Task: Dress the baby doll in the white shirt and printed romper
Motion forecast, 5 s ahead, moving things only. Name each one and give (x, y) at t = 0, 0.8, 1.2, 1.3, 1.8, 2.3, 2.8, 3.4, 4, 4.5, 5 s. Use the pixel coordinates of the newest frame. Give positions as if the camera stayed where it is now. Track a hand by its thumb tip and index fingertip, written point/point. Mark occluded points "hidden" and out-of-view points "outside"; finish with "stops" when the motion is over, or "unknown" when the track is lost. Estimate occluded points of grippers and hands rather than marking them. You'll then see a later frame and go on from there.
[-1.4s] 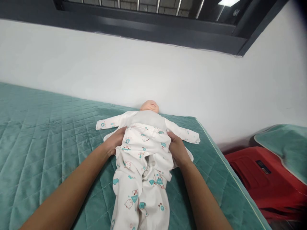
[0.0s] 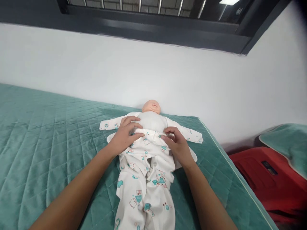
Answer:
white printed pants: (145, 172) (145, 164) stops
white long-sleeved baby shirt: (130, 116) (130, 116) (130, 116) (130, 116) (130, 116) (130, 116) (130, 116) (130, 116) (125, 122) (124, 123) (128, 117)
left hand: (143, 133)/(142, 130) (144, 116)/(141, 119) (139, 120)/(138, 122) (137, 122)/(137, 124) (136, 127)/(135, 128) (135, 121)/(133, 126) (135, 124)/(131, 128) (131, 120)/(131, 121) (120, 115)/(117, 119) (116, 118)/(115, 117) (133, 129)/(133, 130)
right hand: (164, 135)/(165, 133) (158, 118)/(163, 125) (164, 123)/(164, 125) (166, 127)/(165, 126) (167, 134)/(167, 135) (165, 133)/(168, 134) (165, 133)/(168, 135) (166, 132)/(166, 130) (166, 128)/(168, 134) (172, 129)/(176, 127) (170, 129)/(175, 125)

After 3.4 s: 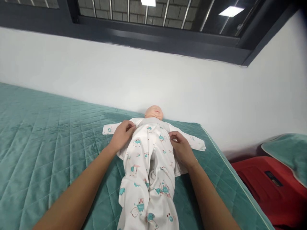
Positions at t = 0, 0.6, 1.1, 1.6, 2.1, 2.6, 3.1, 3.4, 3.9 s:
white long-sleeved baby shirt: (134, 123) (129, 128) (128, 129) (132, 124) stops
left hand: (134, 126)/(134, 127) (123, 120)/(121, 124) (120, 123)/(118, 122) (136, 135)/(136, 136) (135, 140)/(137, 138) (138, 137)/(137, 137) (135, 131)/(130, 132) (134, 130)/(130, 133) (139, 138)/(140, 137)
right hand: (169, 139)/(168, 137) (169, 135)/(171, 141) (174, 137)/(178, 135) (174, 136)/(178, 133) (170, 140)/(170, 141) (169, 139)/(171, 139) (173, 137)/(176, 138) (171, 141)/(171, 141) (167, 143)/(164, 141)

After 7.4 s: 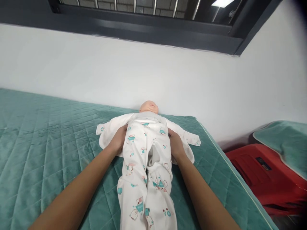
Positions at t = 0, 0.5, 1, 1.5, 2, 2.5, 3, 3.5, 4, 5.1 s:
white printed pants: (145, 167) (145, 168) (145, 166) (147, 161) (146, 162) (145, 163) (144, 161) (145, 168) (145, 180) (143, 183)
left hand: (138, 129)/(140, 130) (133, 127)/(135, 127) (132, 117)/(133, 118) (143, 124)/(140, 123) (145, 125)/(141, 125) (144, 122)/(141, 124) (140, 115)/(137, 117) (135, 121)/(140, 120) (115, 205)/(123, 194) outside

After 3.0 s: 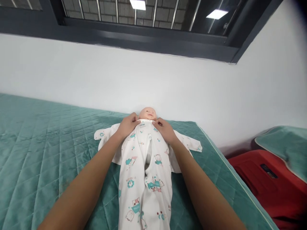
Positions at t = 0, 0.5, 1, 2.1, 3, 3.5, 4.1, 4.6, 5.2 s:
white printed pants: (144, 169) (145, 177) (145, 192) (144, 196) (145, 199) (148, 204) (154, 206) (155, 229) (148, 188)
left hand: (140, 121)/(137, 122) (135, 127)/(140, 126) (113, 220)/(122, 207) outside outside outside outside outside (132, 171)/(139, 164)
right hand: (154, 122)/(156, 126) (159, 130)/(155, 125) outside/(148, 211) outside outside outside outside outside (165, 172)/(157, 166)

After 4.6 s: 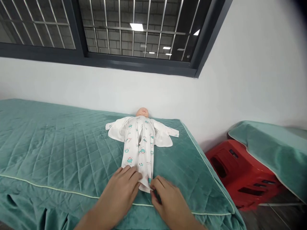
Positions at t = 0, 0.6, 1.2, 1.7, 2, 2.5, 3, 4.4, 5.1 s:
white long-sleeved baby shirt: (120, 128) (120, 128) (120, 128) (120, 128) (120, 128) (120, 128) (123, 128) (126, 129) (140, 135)
left hand: (138, 180)/(142, 183) (131, 143)/(135, 140) (138, 143)/(139, 139) (136, 138)/(137, 138) (133, 142)/(135, 141) (127, 150)/(134, 150) (116, 138)/(114, 135) (120, 124)/(121, 127) (141, 114)/(142, 116)
right hand: (155, 190)/(153, 190) (151, 144)/(147, 142) (149, 147)/(144, 141) (150, 146)/(148, 146) (151, 148)/(150, 149) (156, 153)/(152, 155) (162, 144)/(160, 143) (149, 116)/(150, 119) (147, 118)/(148, 119)

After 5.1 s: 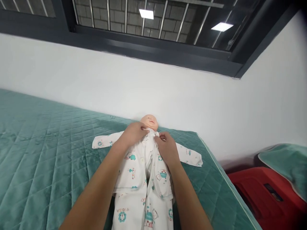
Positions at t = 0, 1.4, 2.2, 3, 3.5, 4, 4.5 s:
left hand: (148, 131)/(149, 132) (149, 132)/(150, 134) (148, 133)/(153, 134) (144, 133)/(151, 130) (143, 143)/(145, 145) (150, 145)/(151, 148) (146, 145)/(148, 146)
right hand: (157, 136)/(158, 137) (151, 137)/(152, 134) (150, 139)/(152, 131) (151, 141)/(151, 135) (155, 151)/(158, 149) (154, 150)/(155, 152) (149, 153)/(151, 150)

